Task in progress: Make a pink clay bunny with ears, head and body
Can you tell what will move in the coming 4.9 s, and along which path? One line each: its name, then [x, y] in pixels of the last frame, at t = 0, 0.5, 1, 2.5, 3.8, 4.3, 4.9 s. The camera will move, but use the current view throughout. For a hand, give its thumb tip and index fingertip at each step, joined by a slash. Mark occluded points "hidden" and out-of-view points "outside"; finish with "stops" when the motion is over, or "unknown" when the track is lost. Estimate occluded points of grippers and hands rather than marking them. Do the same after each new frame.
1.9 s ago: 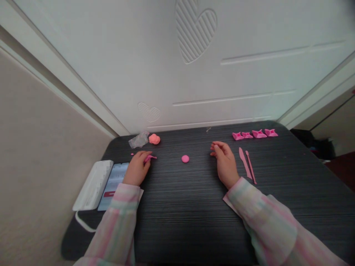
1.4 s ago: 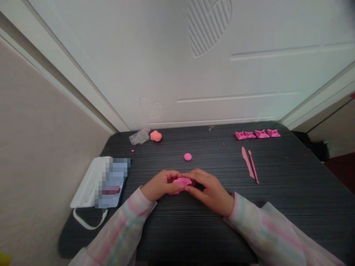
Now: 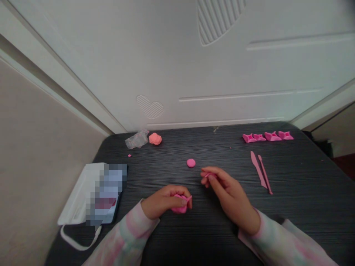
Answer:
large pink clay lump: [180, 204] [168, 193] [149, 183] [175, 177] [152, 164] [180, 176] [179, 184]
small pink clay ear piece: [209, 175] [203, 190] [196, 188] hidden hidden hidden hidden
left hand: [191, 204]/[190, 210] [182, 186]/[173, 198] [151, 159]/[149, 181] [175, 180]/[181, 172] [156, 165]/[157, 159] [179, 180]/[182, 171] [182, 183]/[185, 179]
right hand: [210, 175]/[203, 171] [196, 191]/[194, 195] [199, 188]/[192, 188] [185, 174]/[180, 169] [210, 163]/[212, 158] [190, 176]/[185, 169] [183, 186]/[181, 182]

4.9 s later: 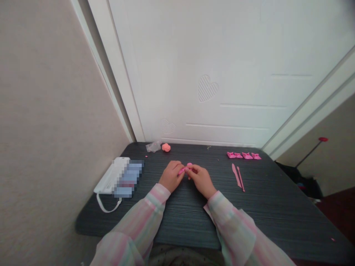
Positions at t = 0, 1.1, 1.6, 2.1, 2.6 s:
large pink clay lump: [182, 171] [174, 168] [183, 174] [180, 177] [163, 161]
left hand: [184, 171]/[186, 169] [176, 167]/[179, 164] [185, 173]/[186, 174] [183, 174]/[185, 176] [167, 160]/[167, 159]
right hand: [185, 170]/[184, 170] [205, 159]/[204, 159] [185, 170]/[186, 173] [204, 158]/[204, 161] [211, 155]/[210, 165]

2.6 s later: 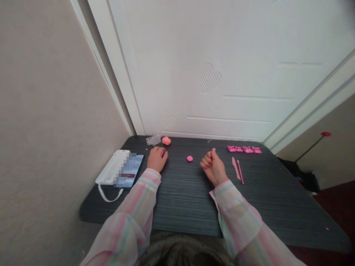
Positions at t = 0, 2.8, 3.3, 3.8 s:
large pink clay lump: [163, 154] [156, 155] stops
left hand: [166, 152]/[167, 152] [182, 125]/[191, 118] [184, 126]/[193, 119] [192, 130]/[197, 123]

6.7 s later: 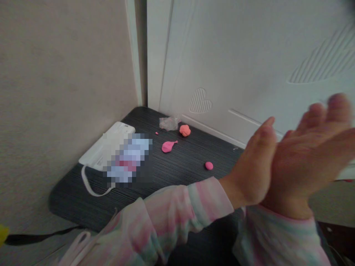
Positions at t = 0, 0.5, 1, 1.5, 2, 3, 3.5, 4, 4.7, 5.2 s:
small pink clay ear piece: hidden [239, 152] [241, 151] [242, 151] [237, 151] [271, 139] [267, 141] [262, 139] [210, 155] [216, 155]
left hand: [262, 124]/[271, 117] [221, 124]/[264, 122] [225, 122]/[261, 114] [223, 122]/[269, 117] [223, 124]/[266, 124] [278, 139]/[274, 141] [267, 131]/[268, 136] [267, 135]/[263, 141] [211, 153]/[210, 157] [218, 154]/[215, 156]
right hand: outside/[343, 90] [311, 111]/[332, 84] [265, 111]/[264, 89] [281, 104]/[276, 84] [298, 107]/[295, 93] [267, 148]/[268, 138] [261, 146]/[264, 140] [254, 146]/[265, 135] [209, 166]/[210, 161] [213, 165]/[216, 159]

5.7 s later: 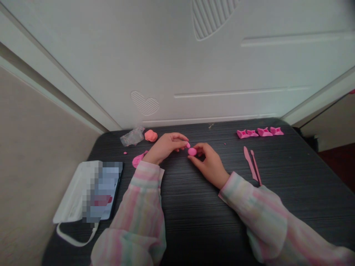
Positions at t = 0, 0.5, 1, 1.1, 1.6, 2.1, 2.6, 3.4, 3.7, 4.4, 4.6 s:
round pink clay disc: [192, 151] [193, 150] [194, 149] [191, 152] [185, 163] [185, 165] hidden hidden hidden [187, 163] [192, 161]
small pink clay ear piece: [187, 145] [189, 144] [182, 144] [179, 144] [178, 143] [172, 141] [164, 138] [165, 138] [164, 139] [178, 145] [183, 151]
left hand: [189, 144]/[189, 142] [190, 147]/[190, 143] [183, 145]/[181, 142] [181, 146]/[179, 142] [178, 144]/[178, 140] [173, 141]/[172, 138] [164, 139]/[163, 136] [165, 139]/[163, 136] [164, 139]/[163, 136] [179, 147]/[178, 144] [185, 153]/[184, 149]
right hand: [190, 157]/[193, 150] [191, 156]/[194, 149] [193, 152]/[194, 148] [191, 155]/[192, 148] [184, 165]/[184, 164] [186, 144]/[186, 146] [173, 143]/[176, 143] [173, 145]/[176, 143] [172, 146]/[175, 144] [185, 170]/[186, 162] [190, 168]/[190, 158]

